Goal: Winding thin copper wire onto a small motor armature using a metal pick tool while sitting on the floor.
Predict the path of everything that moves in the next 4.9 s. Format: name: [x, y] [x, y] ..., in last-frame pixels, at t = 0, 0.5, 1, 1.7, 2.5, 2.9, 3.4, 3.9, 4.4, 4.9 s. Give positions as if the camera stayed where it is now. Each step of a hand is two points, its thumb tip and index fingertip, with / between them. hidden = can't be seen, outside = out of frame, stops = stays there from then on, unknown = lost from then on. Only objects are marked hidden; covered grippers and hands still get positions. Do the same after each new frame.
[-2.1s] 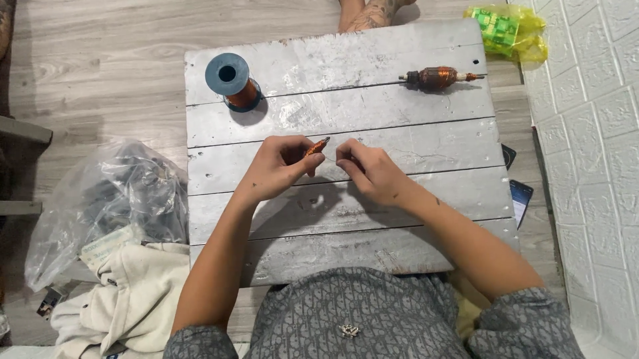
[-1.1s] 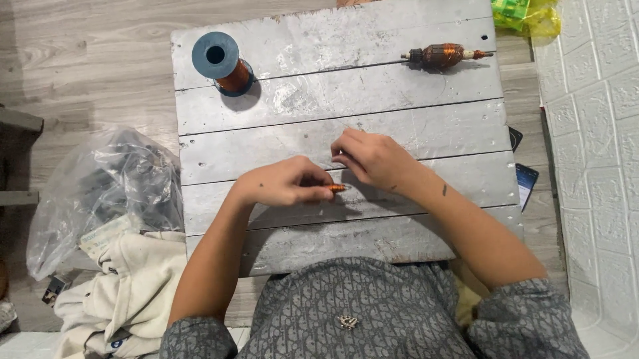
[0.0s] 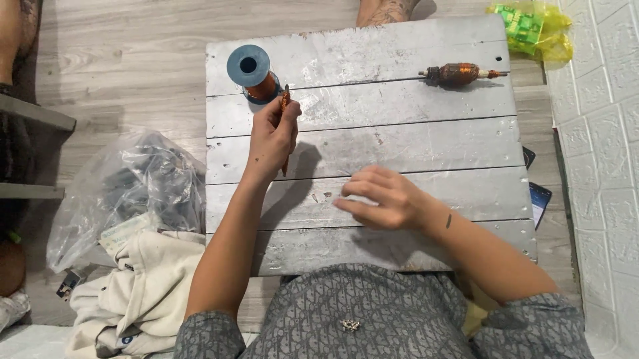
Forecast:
thin metal rod wrapped in copper wire: [286, 128] [283, 129] [280, 126] [244, 119] [138, 120] [138, 122] [271, 97] [339, 144] [336, 133] [347, 171]
left hand: [294, 103]/[301, 117] [289, 101]/[297, 113] [285, 98]/[293, 112] [231, 88]/[244, 98] [90, 99]/[115, 98] [93, 99]/[115, 100] [280, 106]/[281, 102] [350, 148]/[343, 147] [342, 132]/[347, 133] [356, 180]/[350, 179]
right hand: [350, 200]/[339, 201] [387, 124]/[383, 120] [381, 127]/[379, 110] [383, 120]/[381, 114] [393, 119]/[384, 115] [392, 121]/[384, 115] [374, 128]/[386, 117] [355, 158]/[354, 154] [357, 153]/[357, 152] [362, 158]/[358, 154]

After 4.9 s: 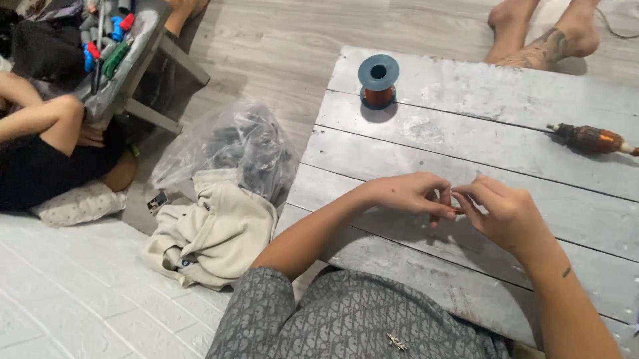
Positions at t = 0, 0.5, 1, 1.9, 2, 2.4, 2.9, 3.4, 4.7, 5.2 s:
thin metal rod wrapped in copper wire: [443, 204] [449, 169] [448, 190] [435, 180] [435, 206] [436, 173] [434, 215] [443, 173] [442, 160] [448, 207]
left hand: [452, 217]/[441, 214] [444, 178]/[446, 177] [456, 199]/[442, 195] [437, 188]/[427, 187] [439, 214]/[428, 213] [437, 182]/[433, 185] [443, 222]/[426, 227] [449, 184]/[444, 175] [448, 165]/[445, 166] [451, 211]/[445, 198]
right hand: [462, 199]/[461, 193] [460, 189]/[463, 185] [458, 199]/[458, 192] [451, 196]/[453, 193] [452, 196]/[454, 194] [454, 191]/[455, 187] [453, 195]/[453, 193] [451, 195]/[454, 185] [462, 182]/[457, 176] [465, 192]/[466, 179]

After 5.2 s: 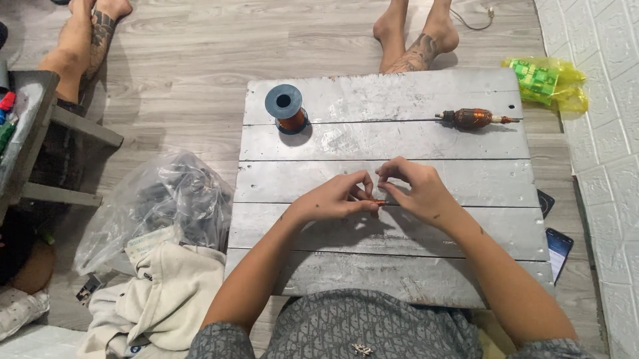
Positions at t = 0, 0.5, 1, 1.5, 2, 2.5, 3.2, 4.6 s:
thin metal rod wrapped in copper wire: [373, 202] [368, 178] [343, 156] [323, 163] [329, 166] [349, 159] [329, 167] [325, 168]
left hand: [376, 206]/[369, 195] [373, 179]/[369, 187] [351, 154]/[350, 167] [335, 140]/[337, 161] [345, 146]/[344, 165] [360, 157]/[358, 177] [334, 137]/[337, 158] [326, 136]/[332, 154]
right hand: [383, 185]/[380, 174] [376, 186]/[371, 182] [368, 194]/[355, 178] [396, 155]/[399, 140] [391, 164]/[389, 151] [384, 173]/[382, 157] [399, 161]/[392, 160] [390, 162]/[397, 151]

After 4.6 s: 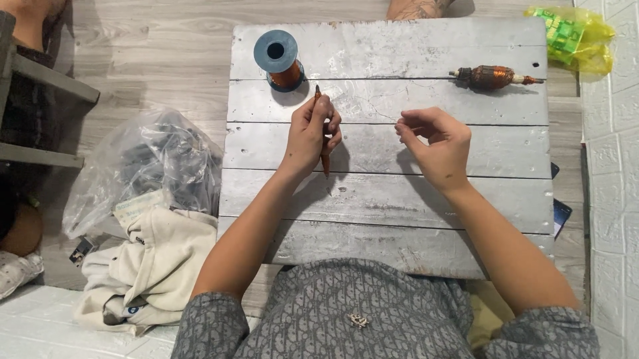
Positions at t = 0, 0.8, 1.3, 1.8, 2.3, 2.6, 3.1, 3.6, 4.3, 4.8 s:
thin metal rod wrapped in copper wire: [323, 132] [331, 137] [329, 135] [333, 136] [339, 141] stops
left hand: [324, 95]/[331, 116] [332, 100]/[337, 121] [331, 101]/[335, 120] [332, 102]/[336, 120] [345, 108]/[348, 127] [343, 111]/[348, 128] [338, 108]/[343, 127] [341, 108]/[345, 127] stops
right hand: [395, 125]/[403, 113] [389, 128]/[390, 124] [390, 131]/[388, 127] [391, 130]/[390, 125] [388, 133]/[382, 130] [389, 137]/[382, 125] [387, 144]/[380, 125] [379, 147]/[385, 123] [394, 133]/[387, 121] [392, 146]/[379, 142]

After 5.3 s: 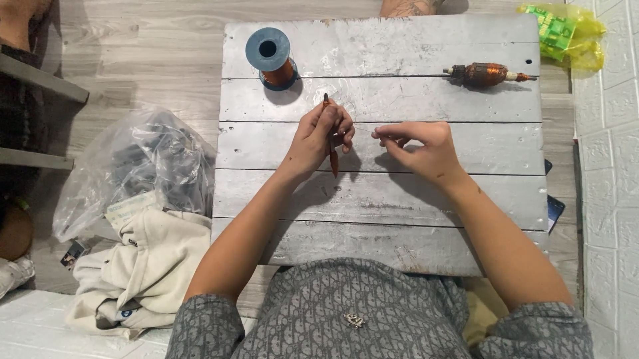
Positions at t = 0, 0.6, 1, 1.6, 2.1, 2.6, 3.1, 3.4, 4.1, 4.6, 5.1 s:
thin metal rod wrapped in copper wire: [330, 136] [332, 137] [331, 136] [330, 136] [331, 137] [338, 143] [347, 149] stops
left hand: [331, 105]/[336, 125] [335, 106]/[338, 125] [335, 104]/[337, 125] [334, 102]/[337, 123] [334, 104]/[337, 125] [344, 111]/[348, 132] [358, 118]/[362, 139] [362, 125]/[365, 145] stops
right hand: [384, 137]/[377, 131] [396, 128]/[387, 134] [394, 127]/[390, 133] [394, 130]/[386, 132] [389, 129]/[388, 129] [379, 133]/[384, 110] [380, 133]/[378, 130] [389, 130]/[386, 129] [401, 127]/[398, 127] [398, 138]/[393, 139] [395, 143]/[396, 141]

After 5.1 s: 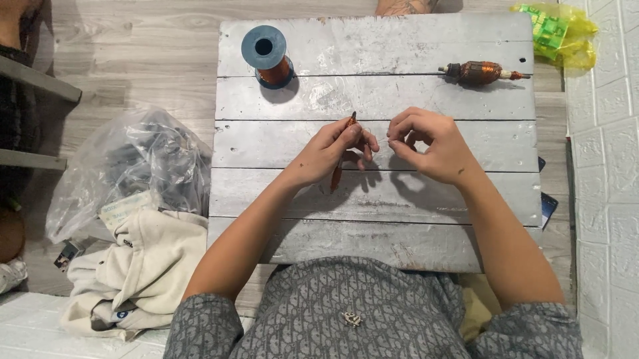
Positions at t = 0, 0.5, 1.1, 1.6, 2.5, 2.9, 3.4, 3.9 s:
thin metal rod wrapped in copper wire: [343, 152] [341, 147] [335, 141] [333, 138] [333, 137] [337, 127] [341, 129] [338, 123]
left hand: [357, 124]/[363, 143] [353, 118]/[365, 135] [344, 108]/[355, 125] [337, 106]/[342, 127] [336, 110]/[343, 127] [349, 121]/[353, 141] [354, 127]/[356, 145] [347, 117]/[352, 137]
right hand: [392, 142]/[393, 140] [391, 134]/[395, 136] [403, 116]/[405, 118] [390, 130]/[397, 90] [377, 140]/[377, 128] [378, 141]/[383, 133] [373, 150]/[389, 135] [397, 147]/[401, 113]

